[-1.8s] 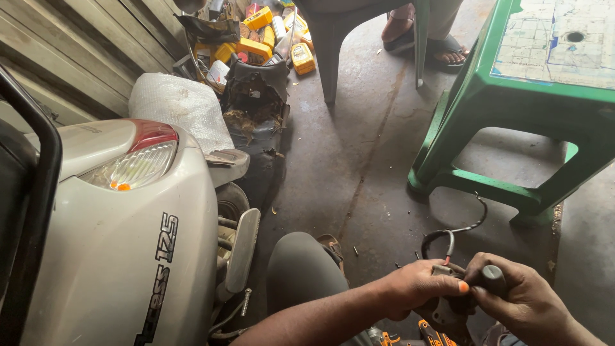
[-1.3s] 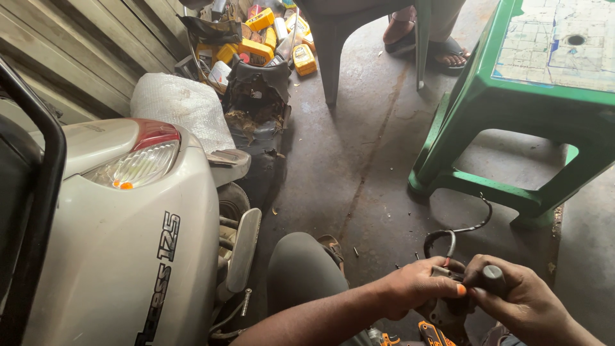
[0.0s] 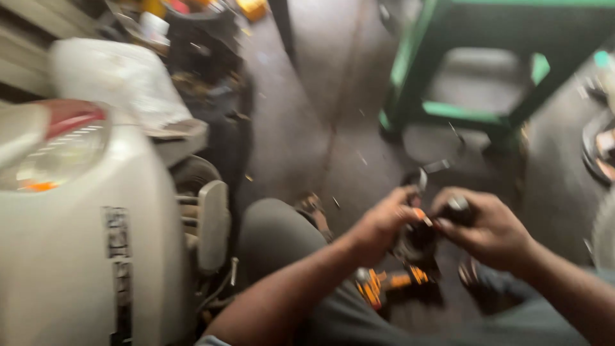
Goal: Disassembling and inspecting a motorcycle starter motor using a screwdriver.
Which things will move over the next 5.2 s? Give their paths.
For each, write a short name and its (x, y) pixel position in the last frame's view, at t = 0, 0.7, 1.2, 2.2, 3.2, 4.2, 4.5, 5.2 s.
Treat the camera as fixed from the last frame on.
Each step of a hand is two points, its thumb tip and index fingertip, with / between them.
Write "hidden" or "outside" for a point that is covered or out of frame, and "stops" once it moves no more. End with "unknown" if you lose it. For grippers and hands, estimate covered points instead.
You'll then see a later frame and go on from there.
starter motor housing with cable: (415, 235) (419, 228) (410, 230) (410, 218) (409, 219) (410, 224) (412, 227) (408, 231)
dark-handled screwdriver: (457, 210) (457, 202) (452, 202) (455, 202) (456, 200) (457, 196) (458, 188) (470, 191)
left hand: (416, 212)/(424, 193) (424, 215)/(428, 178) (418, 209)/(426, 203) (411, 205)/(420, 201) (420, 224)/(429, 215) (413, 218)/(421, 211) (416, 221)/(426, 216) (407, 216)/(417, 208)
right hand: (440, 226)/(439, 222) (434, 216)/(433, 210) (432, 215)/(430, 210) (429, 208)/(431, 198) (428, 213)/(425, 208) (427, 211)/(424, 206) (433, 196)/(428, 195) (442, 197)/(439, 199)

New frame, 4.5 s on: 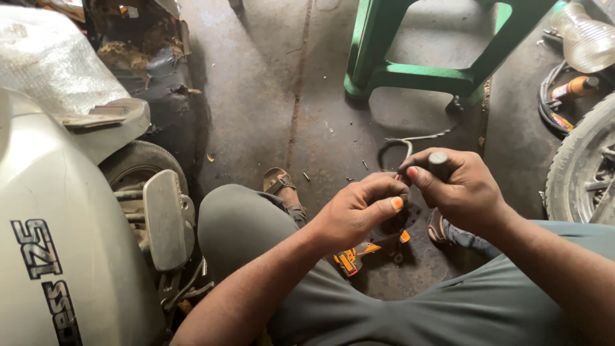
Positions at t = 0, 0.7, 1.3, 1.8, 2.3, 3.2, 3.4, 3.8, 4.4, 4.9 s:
starter motor housing with cable: (392, 211) (388, 217) (387, 218) (383, 206) (382, 190) (364, 177) (348, 138) (290, 161) (282, 168) (276, 173)
dark-handled screwdriver: (439, 164) (452, 166) (429, 192) (422, 192) (441, 168) (399, 226) (391, 237) (377, 257) hidden hidden
left hand: (396, 204)/(406, 197) (387, 201)/(397, 191) (392, 202)/(402, 188) (382, 182)/(387, 170) (361, 166)/(381, 162) (354, 152)/(358, 131) (327, 138)/(339, 129) (250, 154)/(268, 132) (252, 167)/(257, 142) (255, 176)/(251, 151)
right hand: (413, 175)/(406, 173) (422, 175)/(419, 177) (404, 202)/(405, 189) (400, 200)/(401, 186) (409, 180)/(405, 172) unknown

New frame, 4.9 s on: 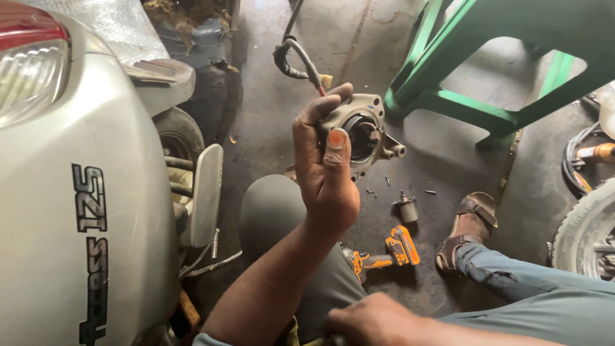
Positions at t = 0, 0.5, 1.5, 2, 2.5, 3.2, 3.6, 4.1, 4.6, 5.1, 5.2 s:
starter motor housing with cable: (358, 135) (330, 138) hidden hidden (286, 153) (408, 164) (445, 179) (449, 183) (439, 181) (447, 188) (448, 187)
dark-handled screwdriver: hidden (487, 170) (379, 186) (358, 188) (365, 172) (581, 171) (578, 184) (567, 173) (561, 166) (558, 171) (551, 172)
small dark screw: (370, 191) (370, 191) (370, 191) hidden hidden (510, 153) (512, 179) (497, 182) (502, 182) (491, 186) (494, 183)
left hand: (335, 133)/(336, 106) (298, 139)/(319, 117) unknown
right hand: (349, 338)/(342, 326) (488, 194)/(481, 174) (384, 194)/(382, 188) (364, 185)/(360, 186) (361, 179)/(365, 172) (512, 171)/(520, 156) (514, 192)/(514, 180) (508, 192)/(507, 181) (508, 189)/(512, 182) (509, 187)/(500, 177) (508, 187)/(499, 177)

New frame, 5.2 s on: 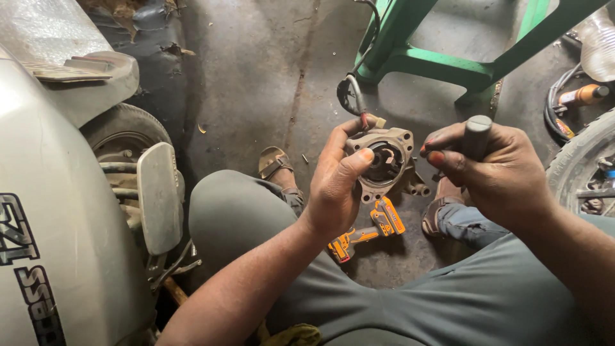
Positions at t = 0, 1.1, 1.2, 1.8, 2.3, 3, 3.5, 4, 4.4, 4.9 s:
starter motor housing with cable: (384, 163) (381, 167) (382, 167) (380, 169) (394, 182) (271, 208) (276, 225) (275, 222) (288, 214) (289, 217)
dark-handled screwdriver: (476, 138) (460, 153) (458, 153) (461, 157) (465, 168) (390, 186) (344, 195) (341, 177) (332, 176) (329, 172)
removable metal screwdriver shaft: hidden hidden hidden hidden hidden hidden hidden (368, 227) (356, 228) (354, 227)
small dark screw: (421, 156) (418, 173) (416, 173) (415, 171) (421, 185) hidden hidden hidden hidden hidden
left hand: (362, 154)/(374, 121) (373, 161)/(373, 122) (386, 170)/(373, 121) (369, 162)/(371, 124) (386, 183)/(382, 140) (267, 188)/(255, 149) (270, 206)/(264, 169) (306, 246)/(279, 219) (306, 226)/(289, 214) (301, 220)/(288, 214)
right hand: (441, 157)/(434, 148) (433, 173)/(429, 162) (430, 174)/(427, 162) (432, 176)/(428, 166) (434, 190)/(428, 178) (366, 208)/(368, 206) (325, 219)/(329, 216) (319, 207)/(316, 202) (310, 202)/(307, 200) (307, 196)/(307, 196)

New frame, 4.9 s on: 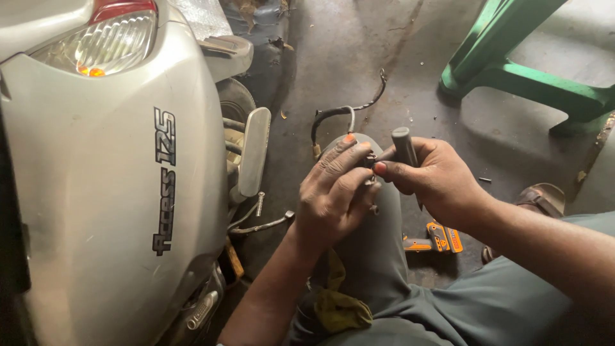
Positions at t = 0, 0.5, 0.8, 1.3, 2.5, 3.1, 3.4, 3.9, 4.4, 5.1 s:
starter motor housing with cable: (367, 175) (367, 167) (368, 174) (364, 178) (362, 181) (364, 179) (360, 176) (357, 177) (357, 191) (345, 205)
dark-handled screwdriver: (405, 149) (396, 147) (393, 149) (390, 157) (454, 129) (455, 119) (423, 133) (395, 152) (386, 169) (370, 193)
removable metal screwdriver shaft: (420, 203) hidden hidden hidden (400, 159) hidden hidden hidden hidden hidden
left hand: (376, 181)/(367, 171) (369, 169)/(368, 155) (367, 167)/(363, 155) (365, 162)/(366, 152) (364, 165)/(362, 153) (358, 162)/(358, 151) (352, 159)/(351, 148) (351, 158)/(350, 151) (370, 175)/(367, 140) (356, 181)/(363, 172)
right hand: (381, 167)/(380, 170) (377, 165)/(372, 165) (373, 165)/(368, 161) (372, 168)/(377, 168) (466, 126)/(474, 92) (452, 110)/(431, 100) (431, 157)/(417, 122) (378, 172)/(382, 149) (382, 177)/(384, 153) (374, 191)/(377, 170)

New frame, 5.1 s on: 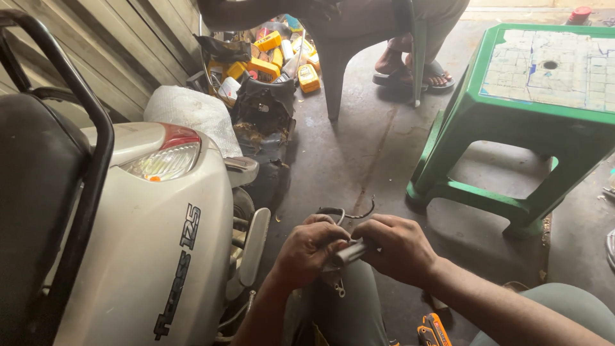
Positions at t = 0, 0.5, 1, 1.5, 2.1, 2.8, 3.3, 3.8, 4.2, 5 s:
starter motor housing with cable: (334, 264) (332, 255) (341, 251) (344, 251) (338, 250) (321, 245) (320, 243) (326, 247) (331, 249) (325, 244)
dark-handled screwdriver: (352, 253) (355, 244) (352, 240) (359, 246) (352, 241) (328, 231) (326, 229) (332, 236) (341, 234) (332, 230)
removable metal screwdriver shaft: hidden hidden hidden hidden hidden (403, 216) (385, 239) (376, 242) (370, 240) (373, 236)
left hand: (342, 244)/(346, 238) (331, 229)/(330, 226) (336, 216)/(333, 215) (340, 215)/(336, 213) (335, 210)/(329, 208) (305, 202)/(309, 203) (301, 197)/(308, 200) (312, 205)/(314, 202) (319, 202)/(319, 201) (310, 199)/(314, 202)
right hand: (355, 252)/(356, 234) (383, 257)/(367, 239) (376, 261)/(365, 236) (369, 264)/(370, 238) (370, 257)/(383, 255) (397, 232)/(403, 229) (401, 243)/(393, 238) (387, 252)/(383, 240) (373, 254)/(370, 242) (386, 247)/(386, 236)

